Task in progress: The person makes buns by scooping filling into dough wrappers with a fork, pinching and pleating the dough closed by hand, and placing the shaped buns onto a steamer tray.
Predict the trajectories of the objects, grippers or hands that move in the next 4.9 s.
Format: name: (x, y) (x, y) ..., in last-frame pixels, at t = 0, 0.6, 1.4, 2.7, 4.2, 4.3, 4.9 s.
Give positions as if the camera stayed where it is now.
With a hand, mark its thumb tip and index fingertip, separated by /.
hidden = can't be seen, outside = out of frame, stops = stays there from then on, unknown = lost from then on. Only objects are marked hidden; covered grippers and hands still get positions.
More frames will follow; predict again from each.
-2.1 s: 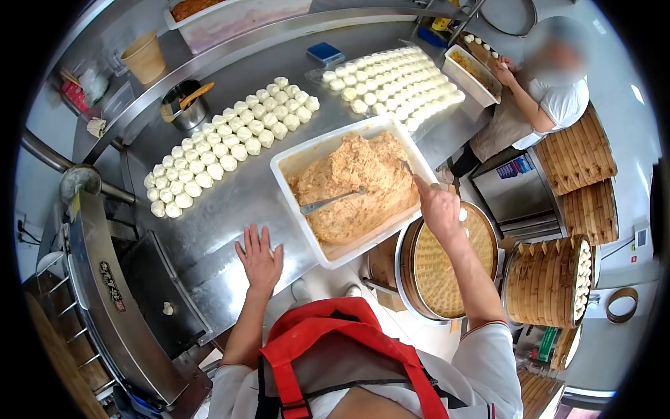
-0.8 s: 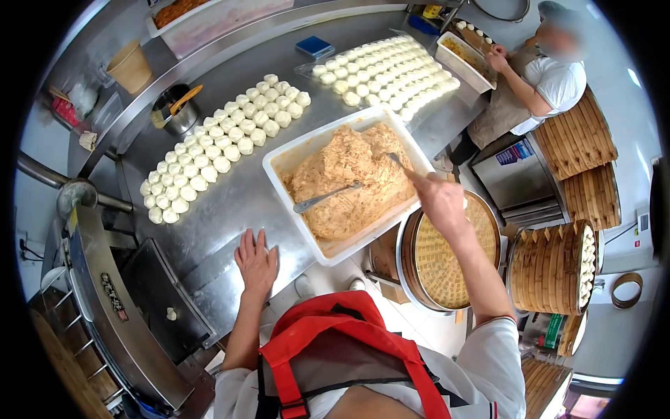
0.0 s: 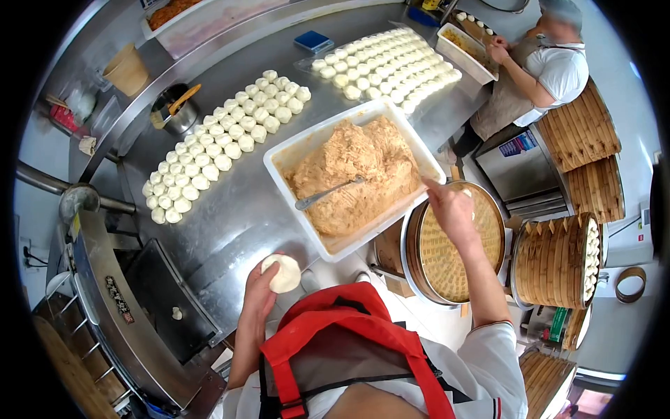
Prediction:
metal fork: (424, 182) (390, 221) (381, 247) (390, 244) (406, 200) stops
white bun dough piece: (282, 273) (322, 255) (343, 223) (350, 231) (344, 234) (342, 235) (345, 241)
left hand: (276, 263)/(280, 255) (316, 240)/(324, 235) (352, 228)/(340, 201) (351, 227)/(352, 209) (346, 234)/(340, 210) (347, 237)/(338, 212) (345, 243)/(346, 221)
right hand: (432, 191)/(427, 177) (407, 238)/(401, 223) (406, 262)/(395, 252) (415, 260)/(406, 250) (362, 249)/(364, 243) (366, 249)/(369, 242) (367, 241)/(370, 234)

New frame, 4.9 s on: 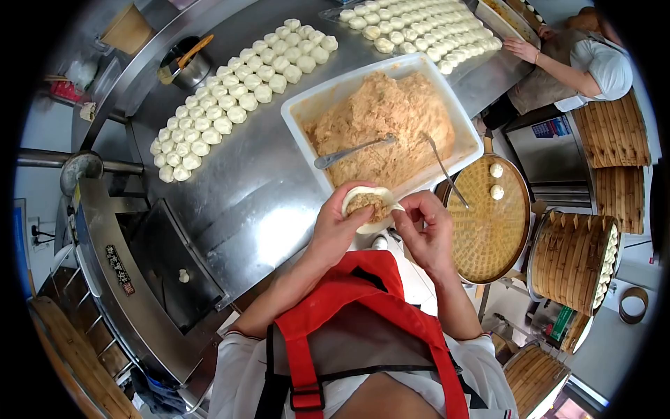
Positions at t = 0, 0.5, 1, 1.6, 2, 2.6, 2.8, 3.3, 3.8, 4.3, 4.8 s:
white bun dough piece: (370, 209) (365, 214) (366, 218) (365, 229) (364, 212) (360, 204) (362, 211) (359, 207) (362, 215) (363, 209) (361, 215)
left hand: (370, 211)/(373, 186) (364, 222)/(376, 194) (372, 215)/(380, 190) (363, 228)/(381, 205) (353, 211)/(361, 174) (357, 210)/(372, 183) (360, 213)/(373, 190) (360, 202)/(365, 186) (356, 212)/(374, 193) (356, 203)/(369, 182) (355, 214)/(372, 195)
right hand: (396, 212)/(399, 205) (393, 211)/(396, 200) (388, 215)/(391, 202) (386, 227)/(385, 214) (387, 216)/(390, 206) (384, 211)/(386, 199) (380, 210)/(381, 198) (378, 213)/(382, 199) (379, 218)/(383, 206) (382, 216)/(387, 206) (377, 219)/(378, 206)

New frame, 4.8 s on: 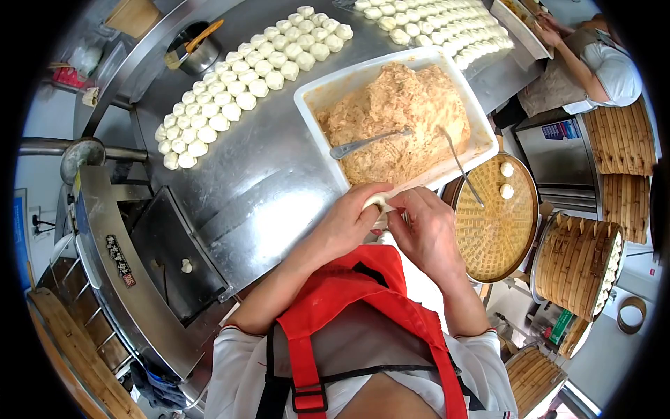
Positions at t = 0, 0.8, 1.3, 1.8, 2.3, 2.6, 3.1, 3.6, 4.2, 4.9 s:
white bun dough piece: (377, 209) (360, 215) (362, 217) (367, 216) (371, 217) (376, 221) (376, 243) (403, 249) (502, 239) (504, 216)
left hand: (370, 208)/(388, 188) (336, 166)/(377, 198) (346, 161)/(377, 205) (351, 157)/(388, 194) (355, 163)/(390, 198) (377, 184)/(388, 212) (381, 198)/(389, 232) (391, 197)/(420, 218) (441, 231)/(441, 243) (463, 249)/(462, 250)
right hand: (394, 214)/(396, 201) (379, 217)/(376, 203) (384, 221)/(382, 208) (389, 225)/(387, 211) (395, 224)/(393, 211) (396, 231)/(396, 220) (396, 262)/(400, 253) (429, 268)/(443, 237) (498, 244)/(510, 233) (500, 221)/(514, 211)

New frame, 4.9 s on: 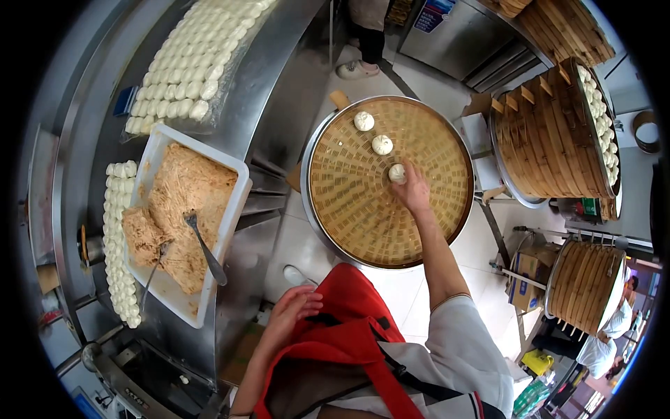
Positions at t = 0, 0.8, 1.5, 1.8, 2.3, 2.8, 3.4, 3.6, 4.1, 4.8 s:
metal fork with patterned handle: (153, 273) (153, 273) (153, 273) (153, 273) (153, 273) (153, 273) (153, 273) (153, 280) (132, 260) (198, 200)
white bun dough piece: (132, 322) (132, 322) (132, 322) (132, 322) (132, 319) (162, 336) hidden hidden hidden hidden
left hand: (303, 294)/(312, 288) (250, 321)/(258, 309) (156, 346)/(158, 337) (141, 334)/(143, 332) (130, 314)/(132, 315) (161, 335)/(159, 328) (179, 304)/(163, 296) stops
right hand: (395, 185)/(406, 160) (336, 269)/(333, 253) (295, 300)/(288, 288) (292, 299)/(287, 288) (289, 309)/(287, 298) (288, 312)/(284, 300) (181, 344)/(175, 329) (147, 315)/(132, 303) (125, 293)/(119, 286) (192, 204)/(193, 194)

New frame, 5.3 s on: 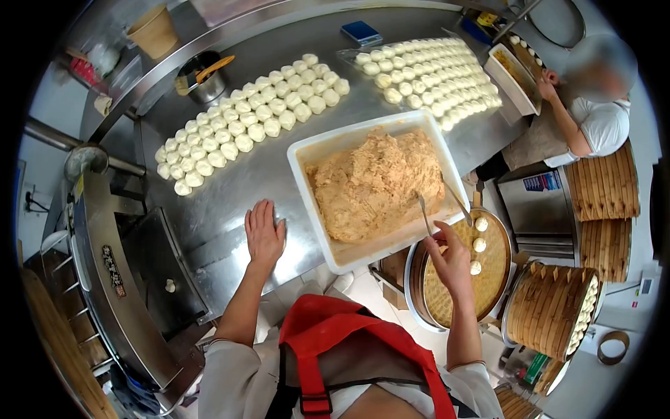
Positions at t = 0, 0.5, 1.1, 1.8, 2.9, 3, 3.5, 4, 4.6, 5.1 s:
metal fork: (427, 222) (434, 205) (423, 181) (429, 189) (439, 150) (439, 154) (435, 152) (415, 182) (416, 171) (437, 188)
right hand: (432, 240)/(437, 226) (451, 236)/(447, 220) (434, 193)/(424, 181) (446, 204)/(439, 187) (470, 174)/(454, 152) (471, 180)/(454, 157) (467, 182)/(455, 159) (420, 197)/(419, 193) (418, 171)/(415, 167) (459, 203)/(451, 198)

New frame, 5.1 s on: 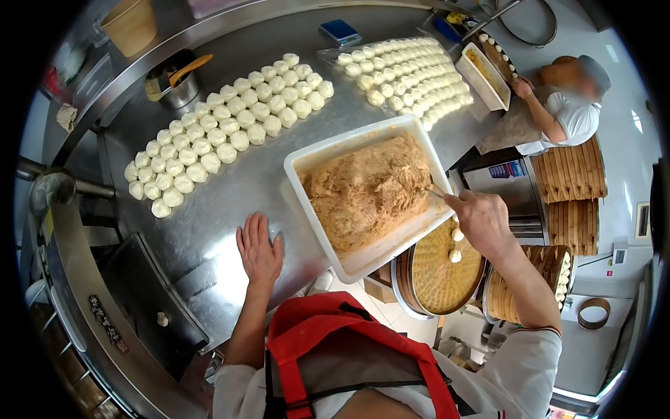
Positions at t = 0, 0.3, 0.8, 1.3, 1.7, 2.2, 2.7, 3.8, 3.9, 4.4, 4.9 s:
metal fork: (440, 195) (431, 192) (436, 162) (416, 175) (417, 175) (420, 176) (431, 166) (416, 201) (414, 201) (409, 202) (427, 216)
right hand: (465, 209)/(458, 205) (451, 199)/(439, 192) (447, 163)/(441, 162) (422, 175)/(420, 177) (431, 164)/(430, 166) (426, 171)/(427, 173) (451, 171)/(448, 166) (427, 213)/(415, 194) (427, 217)/(413, 194) (421, 221)/(410, 195) (441, 237)/(436, 218)

